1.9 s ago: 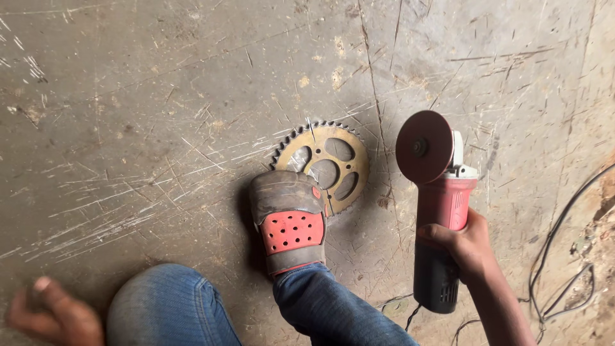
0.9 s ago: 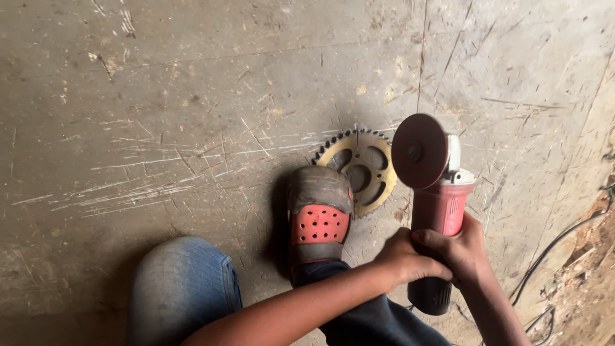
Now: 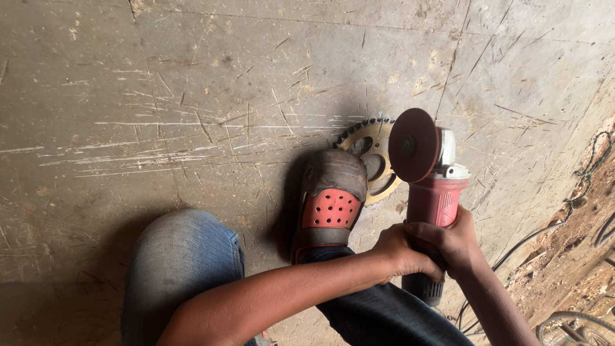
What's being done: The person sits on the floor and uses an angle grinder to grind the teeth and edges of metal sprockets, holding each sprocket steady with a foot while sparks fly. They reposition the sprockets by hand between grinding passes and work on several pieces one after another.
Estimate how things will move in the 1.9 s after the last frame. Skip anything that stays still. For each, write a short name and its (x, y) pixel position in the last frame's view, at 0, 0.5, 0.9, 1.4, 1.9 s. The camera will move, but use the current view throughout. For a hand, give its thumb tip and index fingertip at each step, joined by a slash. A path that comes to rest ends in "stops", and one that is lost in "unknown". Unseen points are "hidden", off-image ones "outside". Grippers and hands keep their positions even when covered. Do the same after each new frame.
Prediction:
red angle grinder: (432, 201) (424, 198) (423, 195) (422, 192) (427, 191)
left hand: (438, 279)/(435, 256) (432, 275)/(426, 248) (430, 271)/(424, 246) (430, 271)/(424, 244) (438, 269)/(432, 244)
right hand: (414, 227)/(418, 210) (406, 222)/(412, 207) (404, 218)/(410, 204) (404, 217)/(411, 203) (413, 217)/(415, 203)

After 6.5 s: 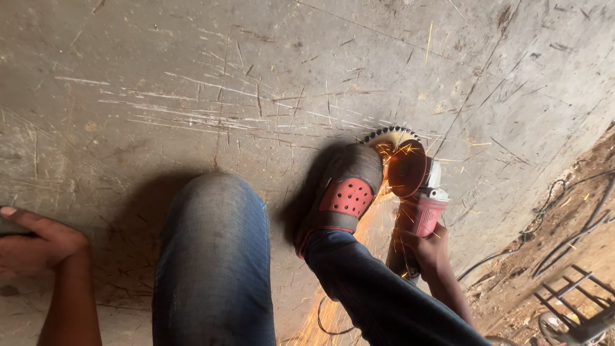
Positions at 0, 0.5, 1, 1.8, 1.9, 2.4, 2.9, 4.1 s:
red angle grinder: (421, 211) (421, 213) (419, 209) (413, 207) (411, 211) (412, 206) (415, 205) (412, 199)
right hand: (401, 233)/(405, 221) (402, 233)/(409, 225) (401, 229)/(406, 225) (393, 231)/(399, 227) (391, 232)/(397, 228) (392, 230)/(397, 224) (395, 224)/(399, 219) (392, 223)/(398, 215)

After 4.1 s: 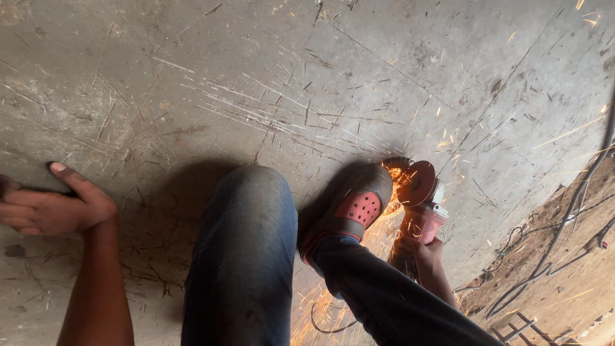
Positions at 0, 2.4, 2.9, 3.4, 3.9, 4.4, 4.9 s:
red angle grinder: (422, 220) (434, 264) (435, 242) (426, 225) (425, 223) (423, 222) (420, 226)
right hand: (403, 238)/(408, 232) (421, 273)/(420, 267) (423, 254)/(422, 246) (414, 240)/(415, 232) (412, 239)/(413, 231) (408, 236)/(410, 229) (405, 239)/(406, 233)

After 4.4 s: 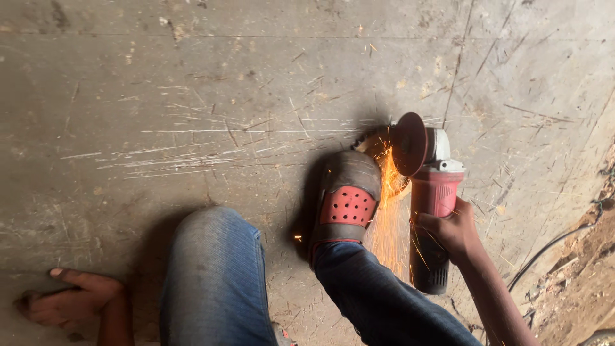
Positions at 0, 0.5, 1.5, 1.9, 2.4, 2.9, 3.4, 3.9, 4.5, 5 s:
red angle grinder: (434, 194) (433, 200) (433, 192) (430, 192) (429, 192) (428, 191) (432, 195) (446, 194) (570, 229) (577, 234)
left hand: (53, 272)/(28, 289) (47, 273)/(19, 293) (39, 276)/(9, 299) (39, 278)/(10, 299) (39, 278)/(11, 298) (40, 279)/(10, 300) (40, 280)/(7, 307) (37, 285)/(1, 304) (439, 301)/(445, 253) (484, 284)/(503, 277)
right hand: (419, 219)/(423, 207) (418, 223)/(420, 214) (417, 219)/(423, 213) (414, 222)/(420, 213) (413, 218)/(420, 213) (410, 218)/(417, 212) (414, 221)/(421, 213) (432, 218)/(428, 213) (546, 240)/(527, 225) (543, 239)/(527, 225)

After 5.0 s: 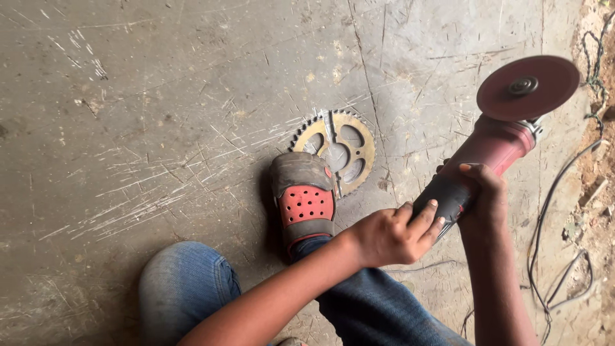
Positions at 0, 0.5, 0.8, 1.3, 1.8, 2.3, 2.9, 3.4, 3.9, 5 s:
red angle grinder: (492, 152) (486, 155) (488, 161) (491, 169) (499, 165) (497, 166) (488, 184) (470, 184) (452, 168) (411, 170)
brass-colored sprocket half with hub: (355, 152) (355, 152) (355, 152) (351, 135) (348, 112) (377, 85) (276, 74) (257, 102) (276, 158) (285, 160)
left hand: (421, 230)/(436, 217) (423, 232)/(433, 215) (399, 216)/(383, 195) (368, 159)/(369, 156) (377, 122)/(379, 124) (366, 75)/(363, 65) (268, 75)/(250, 68) (238, 99)/(238, 78) (253, 151)/(264, 145) (284, 168)/(269, 155)
right hand: (468, 168)/(456, 161) (463, 169)/(451, 164) (470, 176)/(461, 169) (472, 183)/(464, 176) (480, 179)/(472, 172) (476, 182)/(468, 176) (469, 197)/(463, 191) (451, 198)/(447, 188) (431, 186)/(430, 176) (394, 195)/(394, 182)

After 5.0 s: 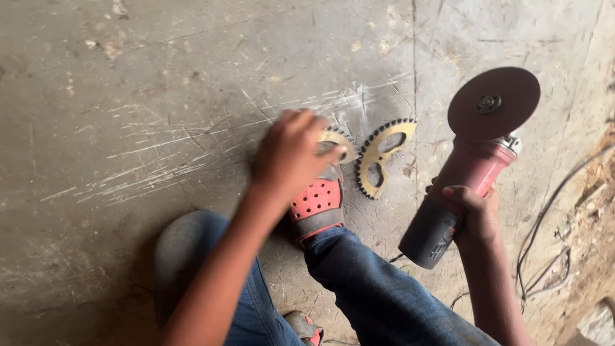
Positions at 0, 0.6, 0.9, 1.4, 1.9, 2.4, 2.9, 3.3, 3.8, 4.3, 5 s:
red angle grinder: (472, 168) (532, 193) (533, 196) (529, 166) (523, 149) (524, 136) (523, 129) (518, 123) (452, 186) (405, 209) (403, 208)
brass-colored sprocket half: (379, 156) (384, 139) (390, 132) (436, 88) stops
left hand: (341, 153)/(324, 136) (394, 165)/(392, 159) (395, 160)/(399, 151) (430, 153)/(426, 133) (479, 247)/(458, 211) (460, 254)/(470, 201) (459, 249)/(465, 198) (456, 241)/(466, 201) (193, 223)/(192, 219) (99, 327)/(82, 339) (104, 328)/outside
right hand: (452, 192)/(447, 177) (509, 208)/(504, 197) (510, 210)/(504, 199) (511, 190)/(504, 170) (503, 181)/(489, 150) (507, 175)/(484, 158) (506, 166)/(485, 148) (497, 158)/(482, 139) (442, 222)/(435, 201) (394, 246)/(397, 237) (395, 241)/(394, 230)

